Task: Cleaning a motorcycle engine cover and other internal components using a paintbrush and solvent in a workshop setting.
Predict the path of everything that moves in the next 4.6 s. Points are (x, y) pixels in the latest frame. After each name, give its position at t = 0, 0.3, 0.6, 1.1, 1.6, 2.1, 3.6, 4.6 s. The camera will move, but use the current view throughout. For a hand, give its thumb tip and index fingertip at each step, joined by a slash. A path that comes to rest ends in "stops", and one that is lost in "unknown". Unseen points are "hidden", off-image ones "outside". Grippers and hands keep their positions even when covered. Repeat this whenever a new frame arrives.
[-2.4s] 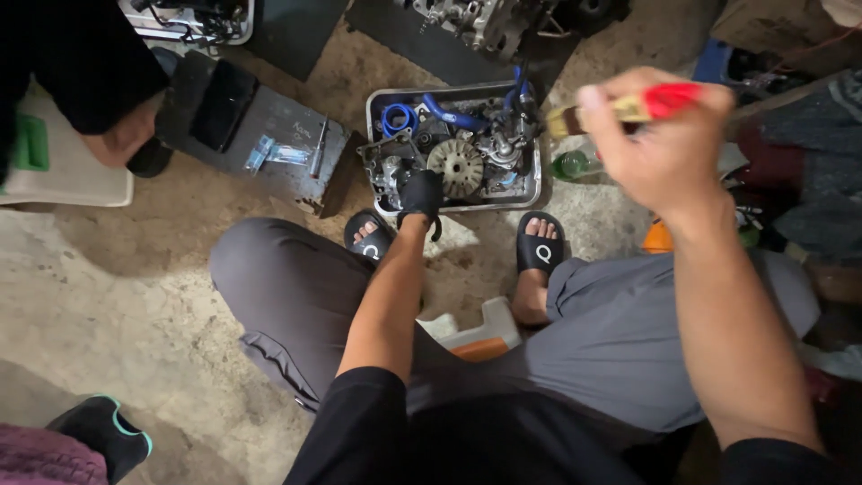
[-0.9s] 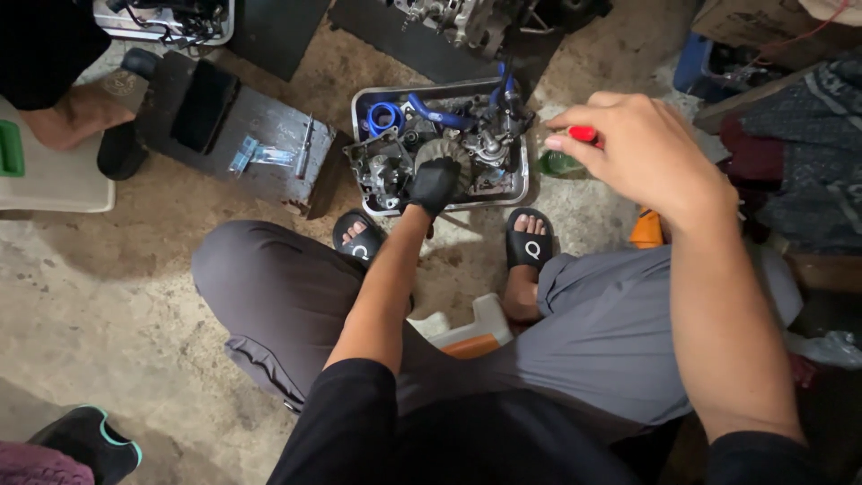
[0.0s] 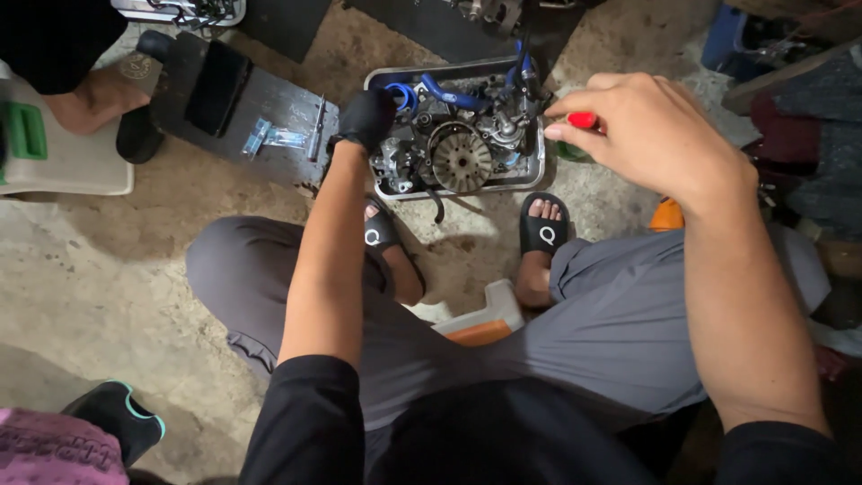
paintbrush with red-tipped handle: (576, 120) (576, 117) (583, 119) (590, 123) (588, 122) (567, 129) (515, 168) (520, 156)
round finned metal wheel: (459, 159) (459, 159) (460, 160) (466, 159) (448, 129) (441, 129) hidden hidden
left hand: (391, 95)/(388, 102) (401, 124)/(401, 128) (461, 169)/(450, 128) (473, 186)/(468, 136) (455, 124)/(460, 107) (453, 123)/(452, 109) (456, 126)/(448, 129) (442, 138)/(442, 134)
right hand: (554, 133)/(552, 114) (555, 133)/(553, 113) (560, 132)/(554, 112) (568, 132)/(563, 116) (562, 133)/(558, 115) (547, 145)/(564, 144) (507, 182)/(511, 178) (520, 171)/(525, 174)

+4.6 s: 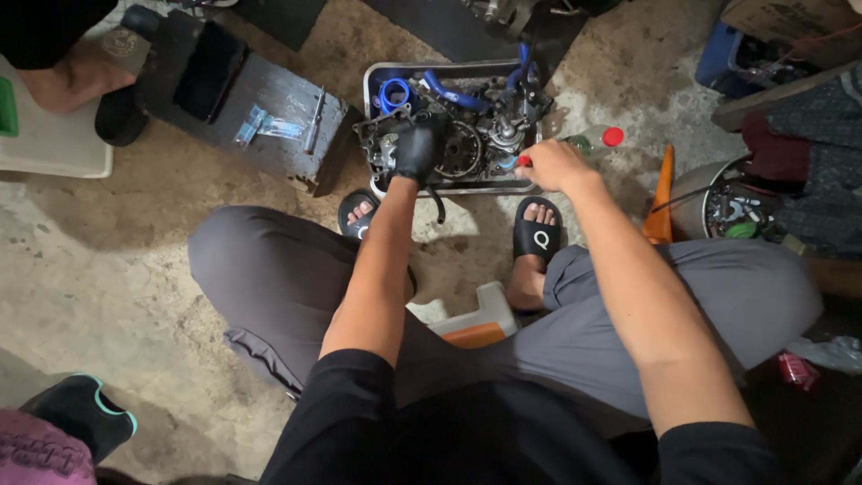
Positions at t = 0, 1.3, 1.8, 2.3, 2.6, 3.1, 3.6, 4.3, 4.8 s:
paintbrush with red-tipped handle: (520, 162) (522, 162) (526, 155) (522, 164) (522, 161) (550, 145) (534, 153) (529, 158) (537, 148)
left hand: (442, 138)/(442, 135) (474, 141)/(467, 135) (478, 140)/(472, 139) (467, 124)/(465, 122) (463, 149)/(456, 136) (469, 152)/(462, 143) (464, 156)/(459, 148) (461, 159)/(455, 156) (460, 157)/(455, 156)
right hand: (520, 177)/(523, 179) (515, 175)/(515, 175) (516, 160)/(510, 154) (519, 171)/(512, 167) (519, 167)/(517, 168) (537, 129)/(539, 136) (517, 129)/(522, 141) (518, 134)/(525, 138) (529, 125)/(532, 131)

